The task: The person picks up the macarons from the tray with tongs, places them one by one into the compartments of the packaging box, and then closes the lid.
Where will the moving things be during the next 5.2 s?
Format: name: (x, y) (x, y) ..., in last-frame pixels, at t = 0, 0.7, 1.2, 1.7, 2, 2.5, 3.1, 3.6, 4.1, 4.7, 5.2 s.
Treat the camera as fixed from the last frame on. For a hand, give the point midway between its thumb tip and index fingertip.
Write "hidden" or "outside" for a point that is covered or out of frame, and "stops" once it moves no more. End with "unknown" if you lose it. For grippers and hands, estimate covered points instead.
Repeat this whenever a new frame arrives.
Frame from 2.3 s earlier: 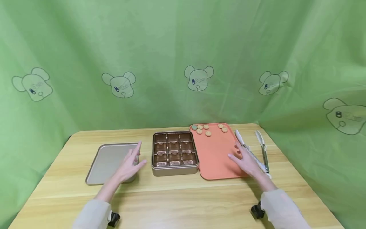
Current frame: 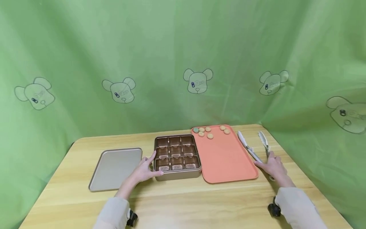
metal tongs with white tips: (259, 151) (258, 151) (259, 149) (257, 142) (246, 144) (237, 150) (233, 149) (229, 146) (227, 145) (228, 147) (225, 150)
tan macaron: (210, 136) (210, 136) (210, 136) (210, 136) (210, 136) (210, 136) (210, 136) (210, 136) (210, 136) (207, 138) (200, 142)
right hand: (270, 156) (268, 161) (272, 156) (273, 149) (264, 151) (255, 154) (249, 153) (244, 149) (243, 148) (247, 151) (243, 155)

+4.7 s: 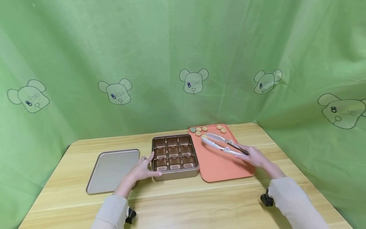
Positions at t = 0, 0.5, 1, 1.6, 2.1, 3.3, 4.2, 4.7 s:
metal tongs with white tips: (225, 146) (222, 149) (220, 155) (219, 159) (219, 160) (220, 156) (222, 144) (217, 141)
tan macaron: (204, 137) (198, 141) (193, 151) (191, 158) (191, 158) (187, 165) stops
right hand: (244, 148) (240, 152) (239, 157) (239, 160) (239, 160) (239, 157) (237, 146) (233, 144)

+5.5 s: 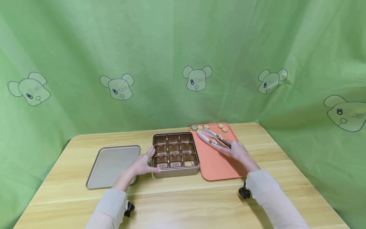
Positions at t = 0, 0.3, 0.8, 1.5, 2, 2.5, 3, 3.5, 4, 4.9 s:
metal tongs with white tips: (215, 140) (216, 141) (220, 141) (217, 150) (211, 156) (207, 159) (206, 160) (207, 160) (213, 147) (239, 140)
tan macaron: (200, 131) (200, 133) (202, 132) (190, 142) (183, 151) (178, 156) (177, 158) (176, 165) stops
right hand: (231, 142) (231, 144) (237, 146) (237, 154) (230, 158) (227, 160) (225, 160) (226, 161) (231, 151) (253, 145)

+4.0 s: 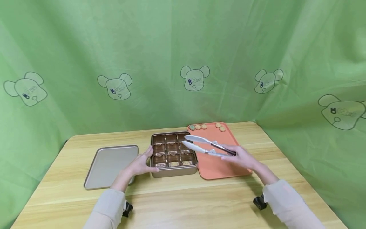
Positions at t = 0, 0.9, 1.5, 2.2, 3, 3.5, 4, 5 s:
metal tongs with white tips: (210, 146) (236, 139) (237, 141) (235, 140) (232, 139) (232, 139) (230, 139) (215, 143)
tan macaron: (222, 128) (222, 128) (222, 128) (222, 129) (220, 129) (220, 129) (212, 127) (190, 134)
right hand: (229, 150) (250, 144) (251, 147) (248, 145) (245, 145) (244, 146) (245, 144) (233, 148)

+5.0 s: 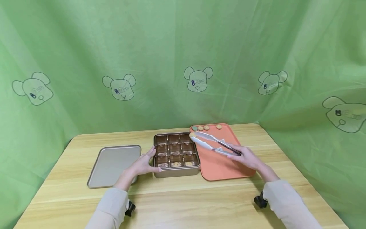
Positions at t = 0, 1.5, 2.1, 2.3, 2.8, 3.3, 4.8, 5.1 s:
metal tongs with white tips: (217, 144) (192, 159) (197, 153) (203, 149) (225, 138) (235, 139) (230, 136) (230, 136)
tan macaron: (193, 135) (165, 158) (163, 166) stops
right hand: (236, 149) (212, 159) (216, 155) (222, 152) (241, 144) (250, 144) (243, 140) (242, 141)

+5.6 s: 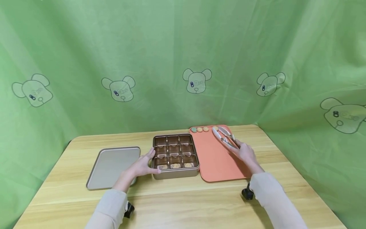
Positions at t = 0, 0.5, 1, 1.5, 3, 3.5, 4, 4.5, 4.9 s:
metal tongs with white tips: (227, 138) (223, 140) (217, 145) (215, 148) (218, 143) (225, 142) (221, 138) stops
tan macaron: (215, 128) (206, 129) (194, 136) (190, 141) (189, 153) stops
right hand: (240, 142) (239, 144) (235, 150) (234, 152) (236, 148) (240, 146) (235, 142) (232, 140) (232, 140)

